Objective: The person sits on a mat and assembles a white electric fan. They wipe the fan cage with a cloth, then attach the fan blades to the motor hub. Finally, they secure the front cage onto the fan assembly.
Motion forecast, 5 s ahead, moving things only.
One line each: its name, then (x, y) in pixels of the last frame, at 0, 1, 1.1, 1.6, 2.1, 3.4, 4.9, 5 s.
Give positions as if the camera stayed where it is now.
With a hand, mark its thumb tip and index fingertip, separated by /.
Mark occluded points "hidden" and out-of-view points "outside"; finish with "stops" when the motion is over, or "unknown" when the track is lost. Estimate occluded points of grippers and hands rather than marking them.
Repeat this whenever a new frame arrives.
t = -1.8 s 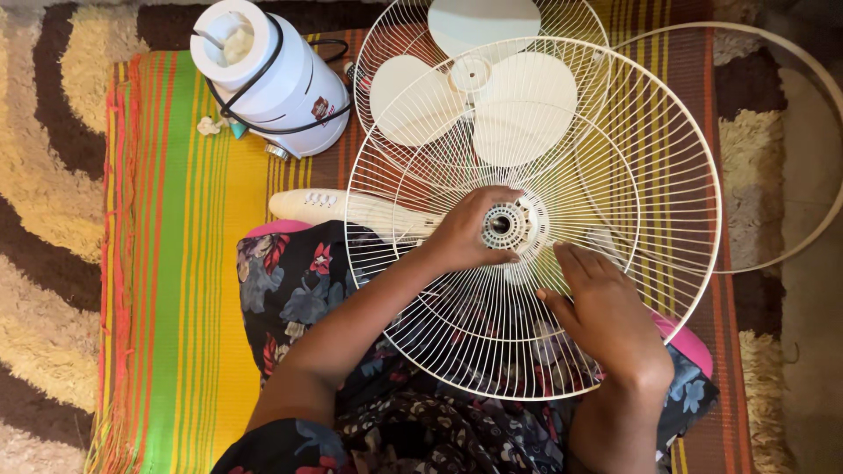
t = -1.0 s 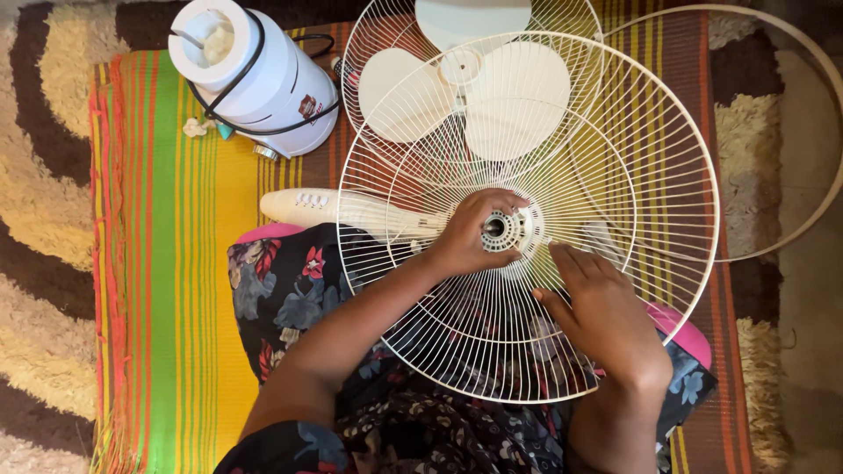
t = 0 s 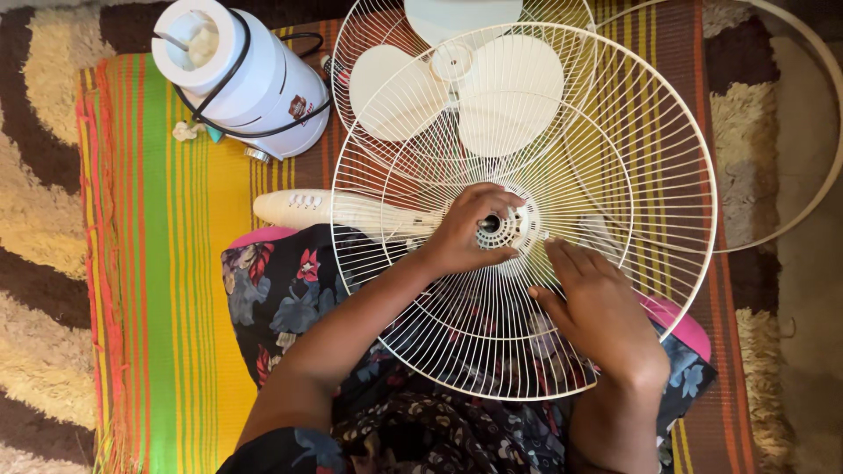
round white perforated lock nut: (494, 225) (501, 221) (500, 223) (500, 227) (502, 218) (500, 215) (460, 226) (460, 226)
left hand: (518, 256)/(506, 221) (525, 244)/(495, 218) (523, 250)/(495, 223) (534, 231)/(503, 203) (526, 236)/(508, 208) (524, 255)/(508, 195) (511, 269)/(509, 205) (505, 271)/(503, 195)
right hand: (532, 291)/(551, 242) (532, 289)/(550, 243) (532, 290)/(550, 244) (534, 294)/(554, 247) (532, 291)/(551, 246) (533, 296)/(549, 250) (512, 295)/(526, 266) (512, 301)/(527, 265)

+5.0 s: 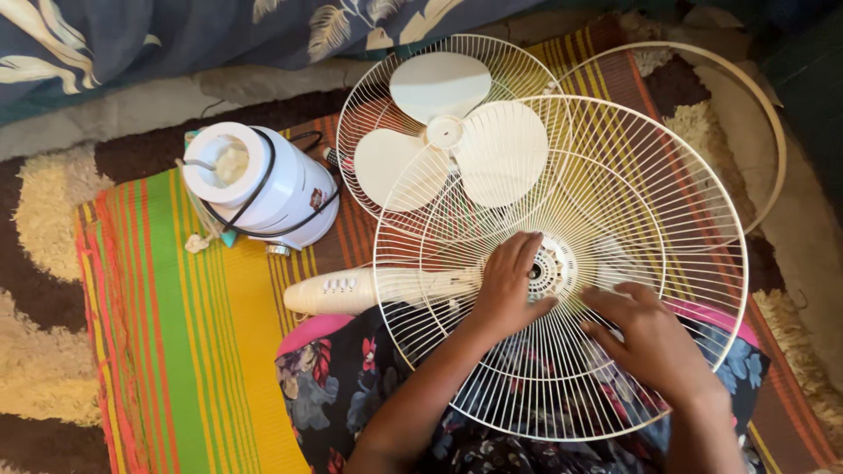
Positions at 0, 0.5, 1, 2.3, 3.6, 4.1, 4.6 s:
white three-blade fan propeller: (445, 133) (445, 133) (465, 124) (345, 101) (537, 279) (524, 282) (536, 300)
left hand: (560, 302)/(542, 233) (395, 169)/(377, 155) (411, 184)/(423, 155) (261, 231)/(268, 223) (478, 393)/(478, 385) (487, 375)/(479, 340) (552, 329)/(526, 269)
right hand: (583, 328)/(583, 292) (594, 324)/(602, 283) (569, 326)/(600, 279) (553, 349)/(570, 292) (677, 375)/(690, 328) (661, 373)/(676, 331) (676, 383)/(677, 345)

